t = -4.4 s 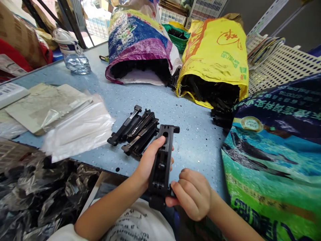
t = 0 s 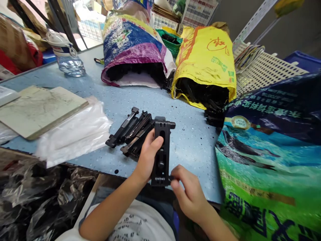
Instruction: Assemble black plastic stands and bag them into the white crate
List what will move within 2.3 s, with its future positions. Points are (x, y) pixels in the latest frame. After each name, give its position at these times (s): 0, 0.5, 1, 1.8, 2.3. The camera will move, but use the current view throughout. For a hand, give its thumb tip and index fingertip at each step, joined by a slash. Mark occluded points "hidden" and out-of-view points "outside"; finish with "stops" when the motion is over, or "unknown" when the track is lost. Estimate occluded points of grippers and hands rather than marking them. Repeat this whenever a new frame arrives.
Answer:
black plastic stand: (161, 153) (178, 169) (196, 166) (178, 151) (217, 154)
black plastic stand: (137, 139) (137, 139) (137, 139) (137, 139) (195, 144)
black plastic stand: (134, 127) (134, 127) (134, 127) (147, 125) (182, 132)
black plastic stand: (122, 127) (122, 127) (122, 127) (136, 125) (162, 143)
left hand: (164, 137)/(165, 134) (183, 153)/(184, 144) (205, 170)/(193, 142) (146, 135)/(145, 126) (162, 141)/(160, 130)
right hand: (171, 179)/(171, 183) (179, 202)/(172, 199) (193, 190)/(193, 169) (179, 149)/(183, 146) (169, 154)/(170, 144)

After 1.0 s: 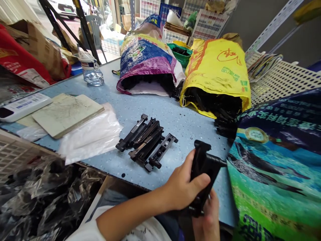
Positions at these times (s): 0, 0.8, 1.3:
black plastic stand: (203, 178) (184, 161) (226, 168)
black plastic stand: (147, 144) (147, 144) (203, 154)
black plastic stand: (142, 134) (155, 132) (189, 141)
black plastic stand: (132, 133) (144, 131) (168, 151)
left hand: (212, 183)/(200, 153) (153, 142)/(152, 133) (169, 149)/(167, 137)
right hand: (200, 205)/(201, 181) (185, 158)/(190, 155) (175, 163)/(176, 152)

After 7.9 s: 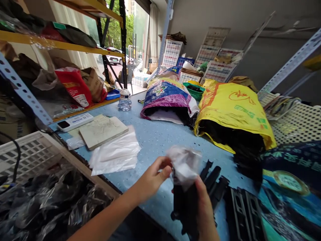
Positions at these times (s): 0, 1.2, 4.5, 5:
black plastic stand: (186, 194) (156, 208) (18, 211) hidden
clear plastic bag: (184, 165) (155, 201) (18, 209) hidden
left hand: (171, 166)/(175, 163) (148, 204)/(156, 215) (28, 211)/(28, 214) (27, 227)/(24, 230)

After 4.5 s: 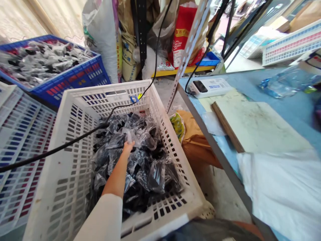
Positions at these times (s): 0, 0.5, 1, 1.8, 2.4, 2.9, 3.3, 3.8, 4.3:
left hand: (133, 142)/(132, 142) (135, 159)/(132, 158) outside outside outside outside outside/(319, 178) outside/(310, 180) outside

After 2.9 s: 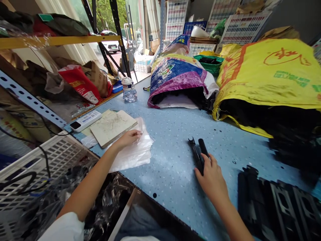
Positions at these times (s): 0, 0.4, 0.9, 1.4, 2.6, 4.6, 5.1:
black plastic stand: (199, 155) (199, 154) (201, 153) (133, 145) (214, 121) hidden hidden
clear plastic bag: (136, 137) (137, 137) (131, 134) (128, 133) (225, 109) hidden hidden
left hand: (140, 136)/(141, 135) (136, 138)/(134, 134) (125, 135)/(126, 139) (122, 131)/(127, 127) (229, 119)/(214, 108) unknown
right hand: (199, 166)/(202, 155) (200, 165)/(208, 153) (202, 164)/(208, 151) (143, 156)/(134, 140) (203, 150)/(223, 139) unknown

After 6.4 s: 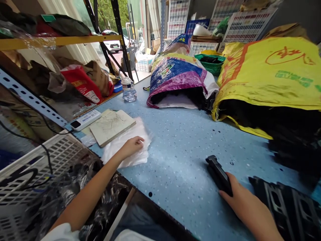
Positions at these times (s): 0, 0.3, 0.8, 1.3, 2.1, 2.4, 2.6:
black plastic stand: (220, 176) (220, 176) (144, 156) (203, 169) outside (289, 212) (260, 213)
clear plastic bag: (135, 141) (136, 139) (136, 140) (166, 140) (222, 165) (241, 159) (216, 160)
left hand: (144, 145)/(145, 142) (145, 142)/(140, 148) (142, 142)/(142, 146) (185, 154)/(191, 154) (215, 190)/(243, 200) (201, 193)/(207, 170) (217, 168)/(209, 148)
right hand: (225, 187)/(226, 174) (226, 187)/(226, 175) (154, 162)/(145, 151) (209, 177)/(203, 159) (238, 202)/(224, 181) (266, 186)/(241, 174) (221, 189)/(222, 167)

